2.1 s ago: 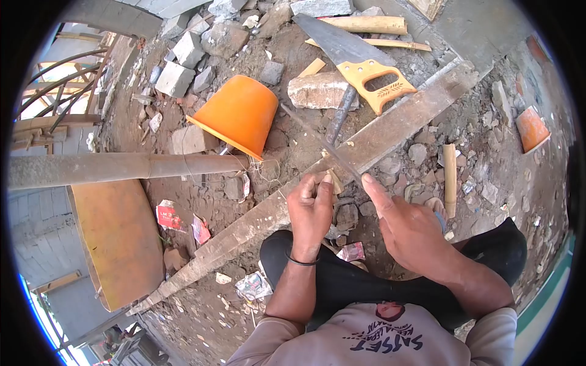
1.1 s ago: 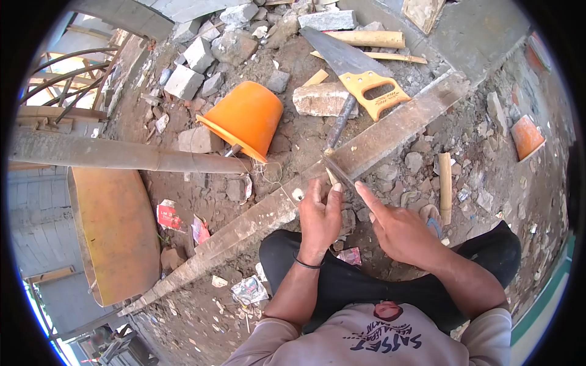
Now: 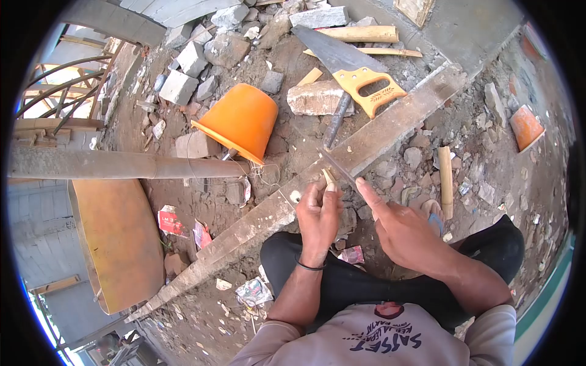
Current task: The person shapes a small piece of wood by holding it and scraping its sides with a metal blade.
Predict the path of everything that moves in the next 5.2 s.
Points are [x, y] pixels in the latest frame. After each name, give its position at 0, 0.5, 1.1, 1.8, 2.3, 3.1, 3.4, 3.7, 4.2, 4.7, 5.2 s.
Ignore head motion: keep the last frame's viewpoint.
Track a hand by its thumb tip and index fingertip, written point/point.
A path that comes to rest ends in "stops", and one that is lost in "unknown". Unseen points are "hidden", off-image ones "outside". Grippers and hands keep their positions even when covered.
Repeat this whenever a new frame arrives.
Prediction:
long dark metal blade: [335, 165] [332, 167] [335, 169] [346, 159] [340, 146] [341, 140] [338, 171] [346, 177] [352, 168] [343, 169] [340, 164]
left hand: [331, 184]/[332, 178] [330, 187]/[332, 181] [332, 185]/[333, 180] [336, 189]/[337, 187] [335, 187]/[338, 186] [328, 189]/[334, 190] [321, 187]/[328, 190] [322, 185]/[319, 176] [325, 182]/[317, 173] [333, 183]/[327, 174] [335, 186]/[330, 175]
right hand: [382, 224]/[365, 180] [380, 227]/[364, 181] [383, 228]/[367, 184] [382, 229]/[376, 184] [382, 225]/[375, 180] [379, 224]/[375, 178] [378, 226]/[367, 180] [378, 224]/[371, 175] [387, 221]/[382, 173] [382, 227]/[374, 180] [378, 226]/[367, 180]

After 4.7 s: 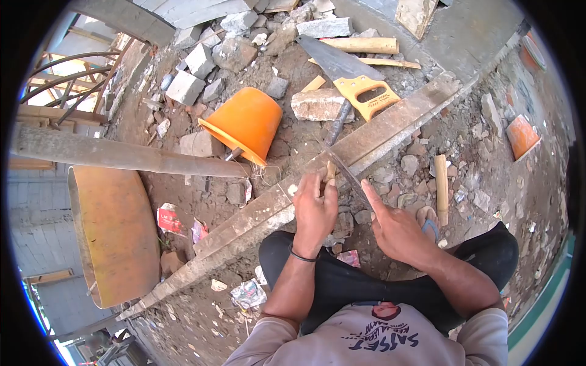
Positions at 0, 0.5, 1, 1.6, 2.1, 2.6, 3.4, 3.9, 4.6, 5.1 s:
long dark metal blade: [342, 168] [340, 163] [334, 161] [339, 160] [334, 161] [336, 162] [335, 163] [332, 142] [339, 171] [330, 160]
right hand: [378, 224]/[371, 179] [374, 222]/[365, 178] [377, 219]/[365, 175] [380, 219]/[368, 177] [379, 220]/[366, 179] [380, 215]/[369, 171] [381, 215]/[367, 172] [380, 214]/[369, 167] [379, 225]/[368, 184] [376, 223]/[366, 181]

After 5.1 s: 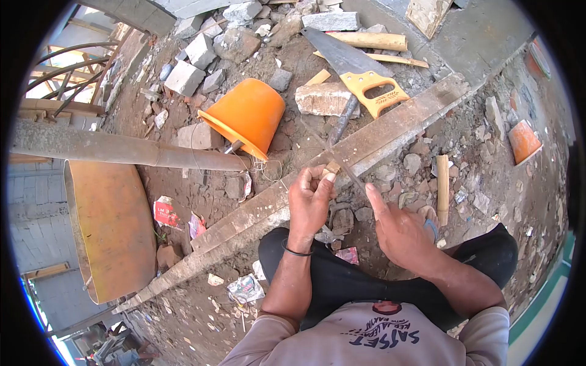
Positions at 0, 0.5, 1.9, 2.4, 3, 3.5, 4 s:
small piece of wood: [331, 169] [331, 168] [332, 167] [333, 169] [333, 167] [323, 173] [322, 191]
long dark metal blade: [338, 158] [344, 155] [344, 165] [344, 164] [349, 167] [352, 174] [349, 174]
left hand: [331, 175]/[328, 173] [331, 174]/[329, 173] [328, 165]/[329, 174] [326, 167]/[330, 172] [325, 163]/[327, 173] [311, 165]/[316, 168] [318, 199]/[317, 183]

